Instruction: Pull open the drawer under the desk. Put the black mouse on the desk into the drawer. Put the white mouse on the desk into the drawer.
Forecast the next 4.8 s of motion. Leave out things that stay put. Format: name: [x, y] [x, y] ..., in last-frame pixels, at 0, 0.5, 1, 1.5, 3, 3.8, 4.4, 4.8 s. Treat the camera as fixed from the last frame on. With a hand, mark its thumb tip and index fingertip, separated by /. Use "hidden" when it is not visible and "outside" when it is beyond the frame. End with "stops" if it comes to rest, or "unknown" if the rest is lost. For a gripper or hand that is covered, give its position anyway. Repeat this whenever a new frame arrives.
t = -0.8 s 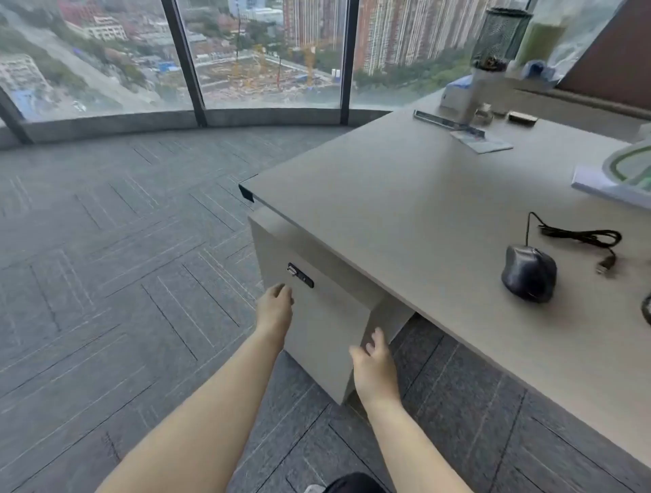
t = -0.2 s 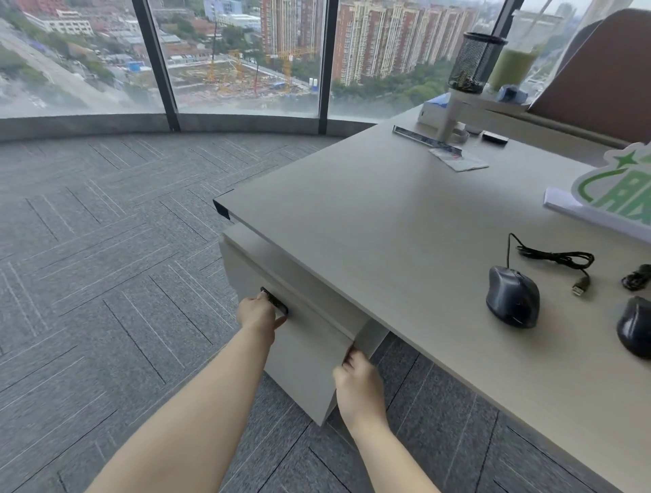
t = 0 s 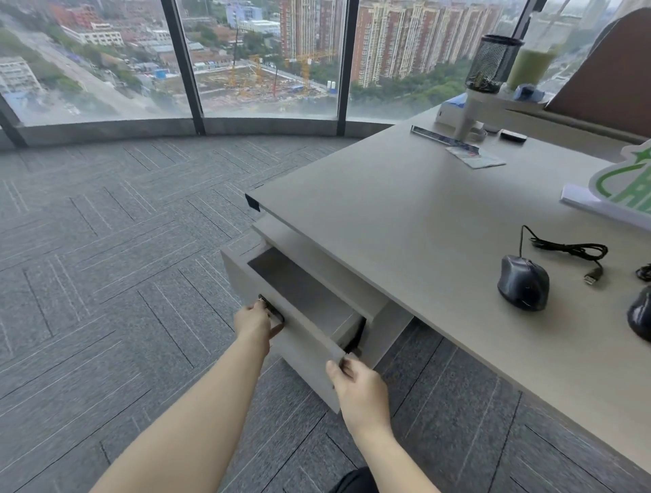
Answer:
beige cabinet drawer: [295, 303] [246, 364] [239, 360] stops
large black wired mouse: [523, 283] [523, 283] [523, 283] [521, 283] [245, 284] [242, 332] [245, 338] [245, 338]
black wired mouse: [641, 313] [641, 313] [641, 313] outside [305, 299] [295, 354] [303, 342] [303, 342]
left hand: [263, 304]/[266, 305] [153, 386]/[165, 382] [134, 375]/[132, 350] [551, 304]/[523, 264] [254, 298]/[243, 272] [250, 310]/[244, 297] outside outside
right hand: [329, 364]/[329, 378] outside [270, 464]/[262, 455] [625, 330]/[646, 294] [300, 313]/[297, 283] [286, 321]/[292, 310] outside outside

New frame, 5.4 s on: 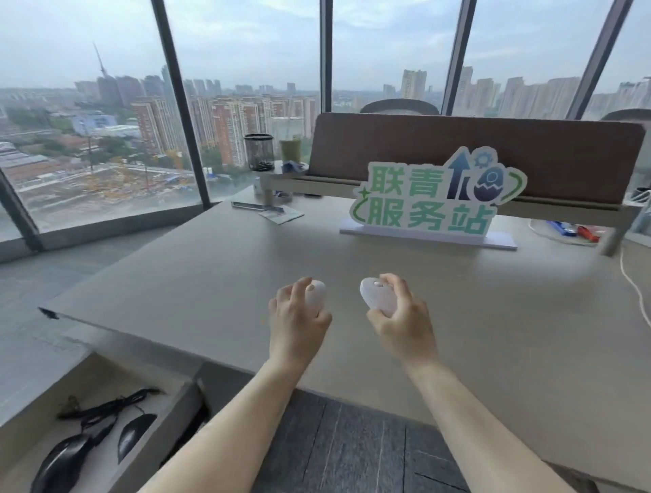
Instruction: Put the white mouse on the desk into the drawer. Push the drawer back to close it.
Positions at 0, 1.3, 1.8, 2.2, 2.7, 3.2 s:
beige cabinet drawer: [97, 427] [97, 427] outside [44, 491] [103, 413] [140, 382]
white wireless mouse: [313, 298] outside outside outside outside hidden
white wireless mouse: [378, 296] outside outside outside outside hidden
left hand: [320, 313]/[312, 282] outside outside outside [66, 462]/[67, 438] [130, 402]/[130, 384]
right hand: [374, 311]/[378, 279] outside outside outside [113, 463]/[139, 459] [172, 401]/[194, 393]

